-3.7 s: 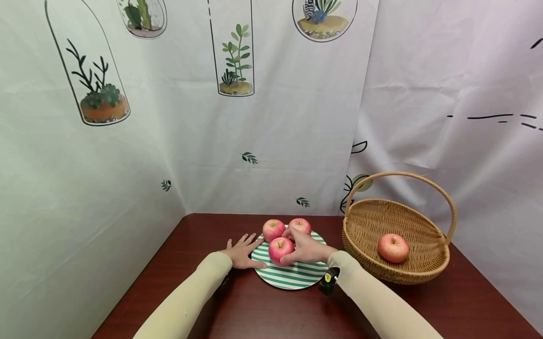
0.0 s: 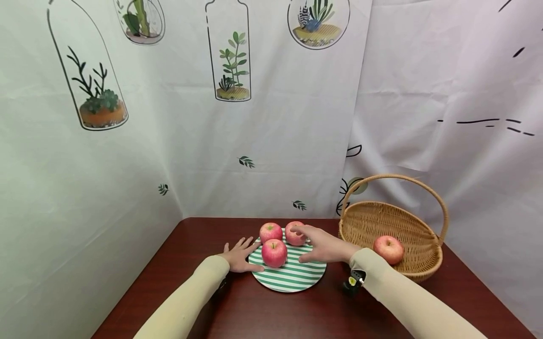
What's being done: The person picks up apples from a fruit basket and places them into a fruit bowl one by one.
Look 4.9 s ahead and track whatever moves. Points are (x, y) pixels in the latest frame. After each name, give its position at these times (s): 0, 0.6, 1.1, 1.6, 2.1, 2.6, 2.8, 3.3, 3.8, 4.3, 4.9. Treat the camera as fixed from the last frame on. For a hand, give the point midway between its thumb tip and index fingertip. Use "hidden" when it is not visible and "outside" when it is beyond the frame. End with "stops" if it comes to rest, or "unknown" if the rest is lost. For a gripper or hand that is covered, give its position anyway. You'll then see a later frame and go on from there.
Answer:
right hand: (290, 247) (310, 241) (327, 235) (339, 229) (348, 226) (356, 222) (359, 221) (363, 225) (367, 228) (370, 235) (376, 245)

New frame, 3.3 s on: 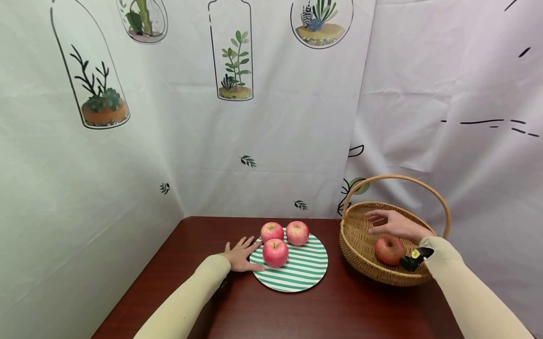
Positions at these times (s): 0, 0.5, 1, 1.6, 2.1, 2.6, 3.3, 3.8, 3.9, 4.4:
red-yellow apple: (389, 250) (389, 250) (389, 250) (391, 251) (387, 249) (382, 248) (377, 248) (373, 248) stops
right hand: (365, 225) (369, 229) (371, 235) (378, 245) (380, 246) (374, 244) (371, 248) (365, 247) (364, 247) (357, 248)

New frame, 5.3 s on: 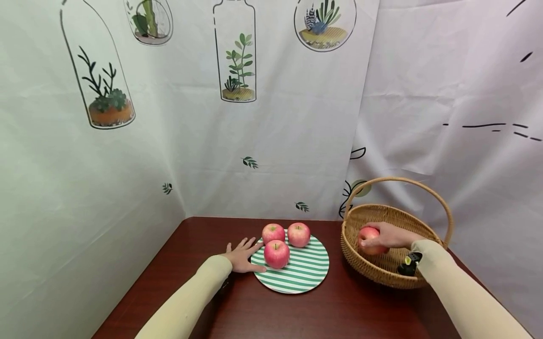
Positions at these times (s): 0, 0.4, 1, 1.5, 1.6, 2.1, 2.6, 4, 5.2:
red-yellow apple: (372, 241) (373, 236) (373, 230) (372, 228) (371, 227) (364, 226) (356, 227) (329, 240) (315, 245)
right hand: (360, 241) (362, 235) (361, 231) (359, 227) (359, 226) (353, 224) (344, 228) (316, 241) (308, 251)

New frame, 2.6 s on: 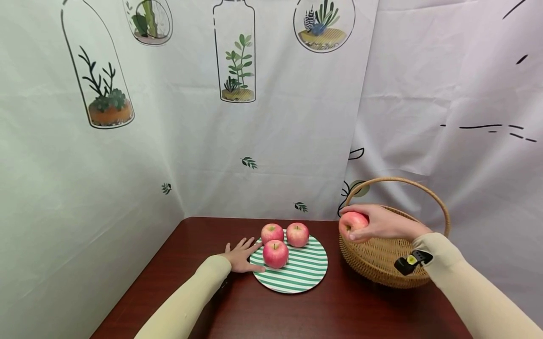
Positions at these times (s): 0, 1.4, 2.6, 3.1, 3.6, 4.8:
red-yellow apple: (355, 227) (328, 239) (314, 244) (309, 246) (308, 249) (303, 248)
right hand: (343, 227) (315, 241) (307, 251) (302, 250) (300, 253) (296, 249)

